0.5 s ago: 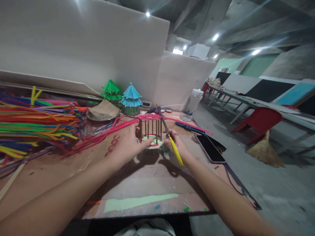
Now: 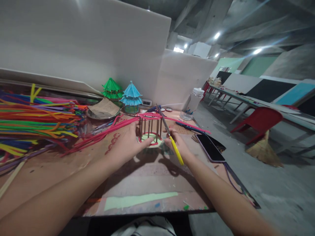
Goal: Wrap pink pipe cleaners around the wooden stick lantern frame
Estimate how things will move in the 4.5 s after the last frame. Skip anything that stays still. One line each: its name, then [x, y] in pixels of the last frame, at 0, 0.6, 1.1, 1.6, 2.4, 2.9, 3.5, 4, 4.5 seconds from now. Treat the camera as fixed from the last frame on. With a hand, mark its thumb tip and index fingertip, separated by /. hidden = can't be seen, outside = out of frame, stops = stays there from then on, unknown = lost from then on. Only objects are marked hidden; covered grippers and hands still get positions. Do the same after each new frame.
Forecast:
wooden stick lantern frame: [150, 130] [150, 132] [150, 131] [151, 131] [139, 117] [147, 134] [150, 135] stops
yellow and red handled scissors: [169, 135] [168, 136] [168, 135] [170, 135] [167, 137] [166, 144] stops
pink pipe cleaner: [185, 123] [180, 126] [182, 120] [188, 123] [174, 116] [167, 134] [167, 136] stops
left hand: [152, 137]/[143, 125] [152, 138]/[143, 126] [152, 138]/[143, 125] [152, 138]/[142, 122] [138, 125]/[127, 111] [146, 142]/[143, 130] [146, 145]/[142, 132] stops

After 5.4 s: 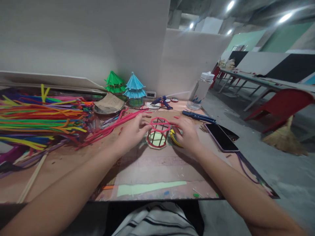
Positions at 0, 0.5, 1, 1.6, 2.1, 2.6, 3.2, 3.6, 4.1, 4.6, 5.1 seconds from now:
wooden stick lantern frame: [158, 133] [159, 134] [158, 134] [159, 133] [159, 133] [158, 134] [158, 134] [159, 134] [159, 134] [155, 130] [148, 116]
pink pipe cleaner: [175, 125] [176, 125] [177, 125] [177, 126] [184, 129] [176, 126] [176, 127] [176, 127] [177, 127] [175, 128] [193, 112]
left hand: [151, 125]/[151, 118] [150, 127]/[151, 127] [152, 127]/[151, 123] [151, 127]/[150, 126] [149, 127]/[150, 119] [150, 127]/[151, 126] [149, 127]/[149, 127] [150, 126]/[149, 127] [150, 127]/[150, 126] [147, 126]/[147, 129] [144, 113]/[140, 115]
right hand: [173, 127]/[167, 124] [173, 125]/[169, 126] [174, 125]/[170, 127] [173, 126]/[169, 127] [176, 125]/[177, 126] [173, 127]/[168, 126] [172, 127]/[168, 128] [173, 128]/[169, 126] [173, 128]/[168, 128] [175, 138]/[180, 144] [179, 131]/[177, 125]

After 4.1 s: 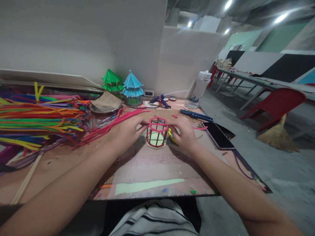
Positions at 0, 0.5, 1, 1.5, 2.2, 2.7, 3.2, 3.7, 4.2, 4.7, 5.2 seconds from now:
wooden stick lantern frame: [157, 132] [153, 129] [146, 115] [142, 107] [138, 103] [148, 111] [154, 120] [156, 120] stops
yellow and red handled scissors: [170, 133] [170, 133] [170, 133] [171, 129] [178, 119] [178, 121] [178, 122] [179, 122] [179, 121] [178, 122] [177, 123]
pink pipe cleaner: [175, 125] [173, 126] [190, 111] [175, 88] [170, 76] [180, 93] [186, 105] [187, 103] [182, 100] [183, 99] [179, 97]
left hand: [148, 125]/[148, 124] [146, 125]/[145, 128] [141, 111]/[138, 114] [137, 107]/[135, 110] [131, 103]/[131, 107] [142, 110]/[140, 114] [151, 118]/[145, 124] [150, 119]/[147, 122] [151, 122]/[147, 126] stops
right hand: [170, 127]/[166, 126] [173, 136]/[178, 142] [177, 130]/[175, 124] [171, 136]/[172, 125] [174, 126]/[173, 121] [170, 128]/[171, 121] [169, 128]/[170, 123] [170, 128]/[168, 124] [169, 128]/[168, 124] [171, 129]/[168, 123] [167, 129]/[169, 122]

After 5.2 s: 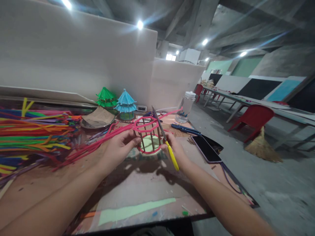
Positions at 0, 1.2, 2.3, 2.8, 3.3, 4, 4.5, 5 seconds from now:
wooden stick lantern frame: [149, 136] [148, 137] [142, 146] [148, 150] [148, 149] [148, 149] [146, 148] [136, 133]
yellow and red handled scissors: [165, 140] [166, 140] [167, 135] [165, 142] [161, 141] [161, 141] [166, 143] [169, 128]
pink pipe cleaner: [168, 114] [172, 118] [159, 146] stops
left hand: [141, 138]/[137, 142] [141, 137]/[138, 141] [139, 139]/[138, 141] [140, 150]/[143, 147] [134, 140]/[136, 139] [135, 142]/[138, 137] [140, 146]/[140, 148] [133, 131]/[132, 133]
right hand: [158, 144]/[160, 137] [160, 146]/[159, 138] [163, 140]/[164, 133] [167, 137]/[163, 134] [166, 143]/[159, 144] [164, 141]/[161, 138] [169, 148]/[166, 138] [168, 137]/[169, 125]

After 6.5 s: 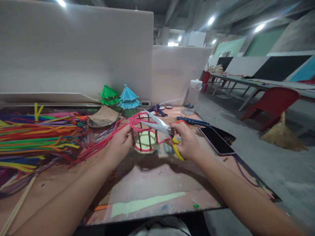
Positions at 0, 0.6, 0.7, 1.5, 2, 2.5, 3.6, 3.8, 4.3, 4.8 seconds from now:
wooden stick lantern frame: [144, 132] [144, 133] [144, 133] [148, 138] [149, 140] [149, 139] [148, 138] [148, 138] [149, 140] [154, 141]
yellow and red handled scissors: [170, 132] [170, 133] [170, 133] [171, 131] [171, 130] [171, 130] [182, 128] stops
pink pipe cleaner: [164, 140] [164, 140] [164, 140] [164, 140] [164, 140] [164, 140] [164, 140] [164, 140] [168, 145] [162, 119]
left hand: [134, 132]/[138, 134] [134, 132]/[137, 135] [135, 132]/[137, 136] [144, 133]/[145, 137] [147, 134]/[146, 139] [148, 135]/[146, 141] [140, 141]/[141, 137] [138, 139]/[140, 134] [140, 142]/[142, 142] [147, 149]/[146, 151]
right hand: [164, 138]/[168, 132] [165, 139]/[168, 132] [165, 138]/[168, 132] [166, 136]/[170, 128] [167, 135]/[170, 128] [168, 136]/[170, 128] [183, 132]/[182, 126] [184, 131]/[182, 127] [172, 140]/[170, 143] [170, 123]/[170, 124]

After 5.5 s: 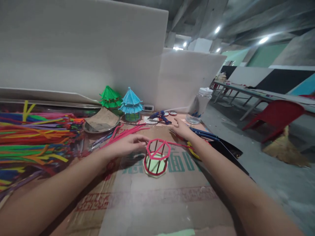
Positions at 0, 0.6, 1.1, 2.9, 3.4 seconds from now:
wooden stick lantern frame: [157, 157] [154, 155] [150, 148] [150, 145] [150, 145]
dark blue glue gun: [160, 116] [157, 116] [170, 114] [158, 112] [162, 115]
left hand: [148, 145]/[152, 143] [146, 149]/[148, 150] [141, 141]/[144, 141] [141, 140]/[143, 142] [141, 141]/[143, 143]
right hand: [170, 127]/[173, 118] [159, 122]/[159, 117] [166, 120]/[165, 121] [155, 115]/[156, 114] [160, 118]/[160, 122]

